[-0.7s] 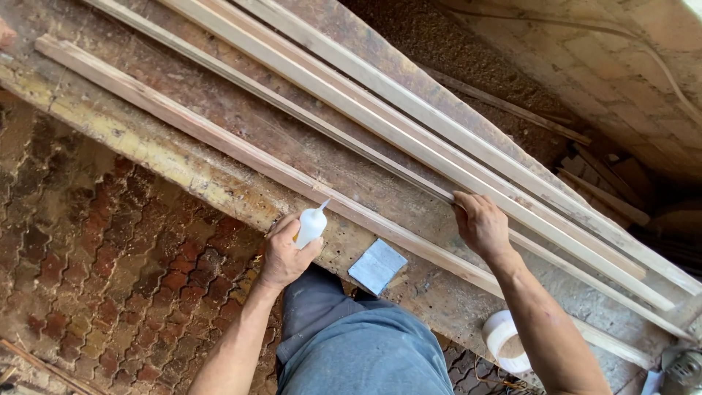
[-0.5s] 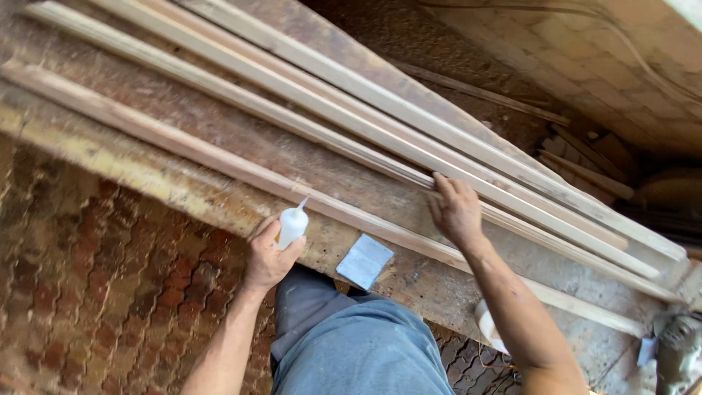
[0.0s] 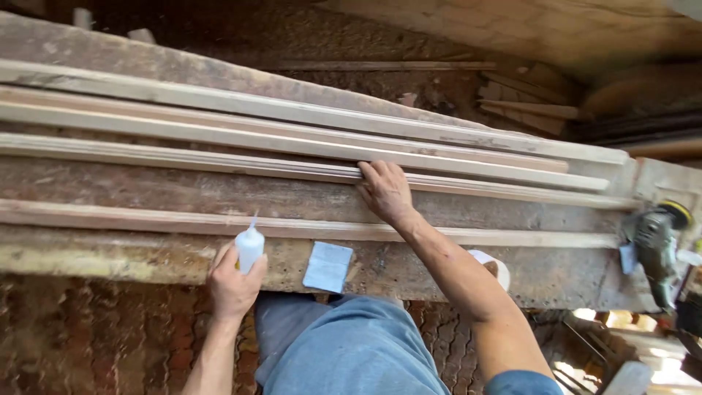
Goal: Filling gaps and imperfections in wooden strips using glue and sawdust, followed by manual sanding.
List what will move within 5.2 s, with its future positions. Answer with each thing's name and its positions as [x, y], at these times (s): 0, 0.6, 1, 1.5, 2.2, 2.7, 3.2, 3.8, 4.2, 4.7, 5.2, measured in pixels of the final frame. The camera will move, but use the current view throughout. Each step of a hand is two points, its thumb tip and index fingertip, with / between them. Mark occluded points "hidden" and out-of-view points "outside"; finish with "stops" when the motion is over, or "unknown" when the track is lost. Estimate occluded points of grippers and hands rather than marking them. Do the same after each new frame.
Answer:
white plastic glue bottle: [249, 247] [222, 202] [227, 201] [155, 249] [155, 256] stops
folded blue sandpaper: [328, 267] [328, 267] [328, 267] [328, 267] [328, 267] [336, 253] [302, 168] [276, 170] [288, 170] [272, 173] [282, 169]
thin grooved wooden strip: [304, 170] [299, 177] [302, 177] [300, 175] [303, 179] [302, 169] [267, 164] [245, 162] [248, 164] [243, 162] [250, 162]
left hand: [264, 256]/[248, 240] [225, 214]/[220, 208] [230, 215]/[223, 206] [176, 247]/[155, 251] [237, 191]/[222, 178] [215, 171]/[200, 166] [221, 170]/[199, 170] [223, 171]/[193, 178] [221, 166]/[191, 180] [231, 172]/[199, 177] [227, 170]/[192, 175]
right hand: [359, 188]/[360, 165] [362, 191]/[370, 175] [363, 191]/[369, 174] [363, 194]/[368, 172] [365, 192]/[372, 177] [331, 282]/[308, 270] [293, 166]/[306, 161] [273, 160]/[288, 159] [280, 159]/[289, 154] [269, 163]/[289, 161] [276, 163]/[290, 160]

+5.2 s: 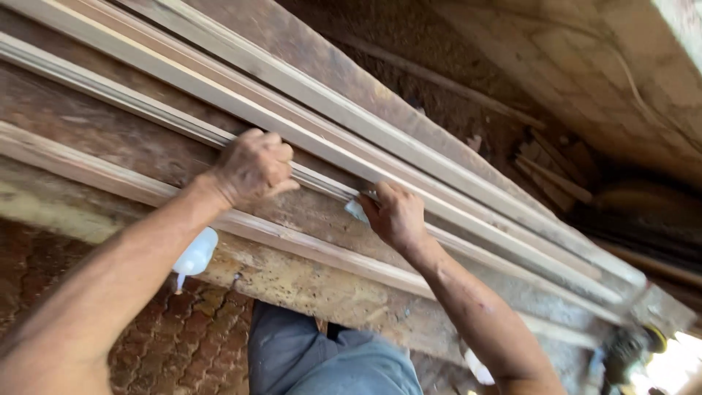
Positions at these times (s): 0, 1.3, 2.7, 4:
white plastic glue bottle: [196, 252] [196, 252] [196, 252] [266, 256]
folded blue sandpaper: [360, 207] [362, 208] [360, 209] [409, 262]
thin grooved wooden strip: [329, 187] [332, 190] [343, 192] [354, 204]
left hand: [300, 184]/[267, 183] [299, 192]/[272, 186] [301, 193]/[283, 184] [272, 259]/[260, 248]
right hand: [357, 200]/[372, 202] [357, 202]/[374, 207] [358, 203]/[373, 205] [432, 252]/[437, 239]

